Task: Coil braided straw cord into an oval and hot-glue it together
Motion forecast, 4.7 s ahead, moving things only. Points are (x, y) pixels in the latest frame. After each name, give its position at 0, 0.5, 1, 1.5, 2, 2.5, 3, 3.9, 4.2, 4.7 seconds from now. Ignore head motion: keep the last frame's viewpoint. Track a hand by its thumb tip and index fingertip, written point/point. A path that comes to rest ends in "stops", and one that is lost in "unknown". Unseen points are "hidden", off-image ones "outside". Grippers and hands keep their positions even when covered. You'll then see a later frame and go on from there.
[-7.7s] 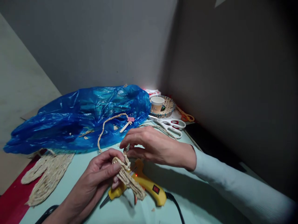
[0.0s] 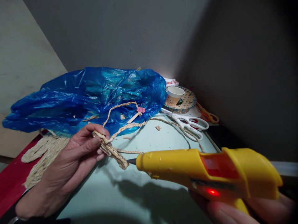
braided straw cord coil: (112, 151) (111, 144) (117, 159) (127, 175) (128, 176) (128, 172) (131, 167) (127, 164) (128, 161) (132, 162)
left hand: (107, 137)/(99, 134) (105, 131)/(100, 124) (105, 141)/(107, 136) (121, 152)/(121, 149) (122, 152)/(121, 151) (121, 153)/(119, 151) (120, 155)/(113, 156) (120, 149)/(115, 146) (122, 148)/(117, 145) (128, 151)/(125, 148)

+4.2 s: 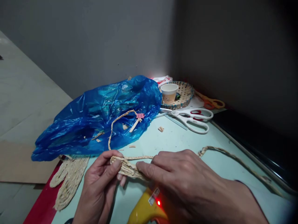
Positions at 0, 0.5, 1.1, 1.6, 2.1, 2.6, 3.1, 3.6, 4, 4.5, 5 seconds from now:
braided straw cord coil: (131, 170) (135, 170) (134, 177) (137, 164) (140, 163) (132, 173) (130, 181) (139, 175) (140, 161) (138, 175) (141, 179)
left hand: (123, 159)/(119, 156) (129, 160)/(127, 158) (122, 171)/(133, 150) (88, 148)/(112, 136) (104, 149)/(105, 153) (139, 165)/(138, 168) (138, 170)/(136, 179) (119, 157)/(128, 147) (133, 161)/(133, 157) (146, 173)/(143, 173) (147, 176)/(144, 176)
right hand: (153, 187)/(142, 179) (142, 183)/(146, 181) (147, 183)/(145, 185) (151, 169)/(148, 172) (152, 163)/(153, 169) (146, 182)/(141, 170) (146, 190)/(141, 185) (153, 178)/(155, 184) (152, 169)/(154, 170) (146, 171)/(143, 179) (148, 172)/(151, 188)

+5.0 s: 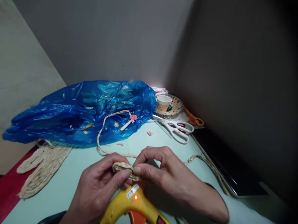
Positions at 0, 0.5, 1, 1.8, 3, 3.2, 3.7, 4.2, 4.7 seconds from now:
braided straw cord coil: (127, 170) (130, 169) (129, 173) (123, 156) (132, 158) (141, 144) (128, 157) (131, 163) (125, 163)
left hand: (133, 168)/(130, 169) (129, 159)/(130, 164) (129, 161)/(126, 175) (113, 146)/(112, 155) (112, 145)/(127, 147) (103, 139)/(104, 137) (138, 157)/(136, 152) (134, 159)/(131, 157) (137, 161)/(130, 161)
right hand: (134, 165)/(134, 178) (134, 168)/(136, 172) (134, 170)/(132, 178) (159, 124)/(176, 144) (139, 156)/(139, 167) (143, 140)/(147, 155) (137, 166)/(135, 162) (158, 130)/(160, 138) (136, 161)/(139, 167)

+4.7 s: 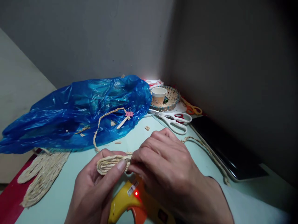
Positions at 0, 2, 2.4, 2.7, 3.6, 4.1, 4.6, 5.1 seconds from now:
braided straw cord coil: (119, 164) (121, 178) (131, 177) (135, 178) (135, 167) (123, 164) (130, 172) (130, 176)
left hand: (131, 161)/(125, 161) (135, 175)/(129, 169) (131, 177)/(140, 165) (132, 176)/(143, 169) (136, 164)/(137, 158) (124, 154)/(126, 146) (133, 164)/(128, 161) (126, 159)/(135, 151)
right hand: (129, 161)/(135, 166) (159, 165)/(146, 168) (160, 170)/(155, 176) (161, 173)/(149, 173) (144, 159)/(140, 163) (128, 155)/(132, 167) (130, 154)/(136, 160) (133, 161)/(140, 154)

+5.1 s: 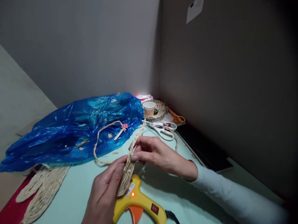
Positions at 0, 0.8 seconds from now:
braided straw cord coil: (127, 175) (114, 175)
left hand: (123, 162)/(130, 156) (120, 157)/(117, 154)
right hand: (128, 161)/(134, 157) (132, 153)/(132, 154)

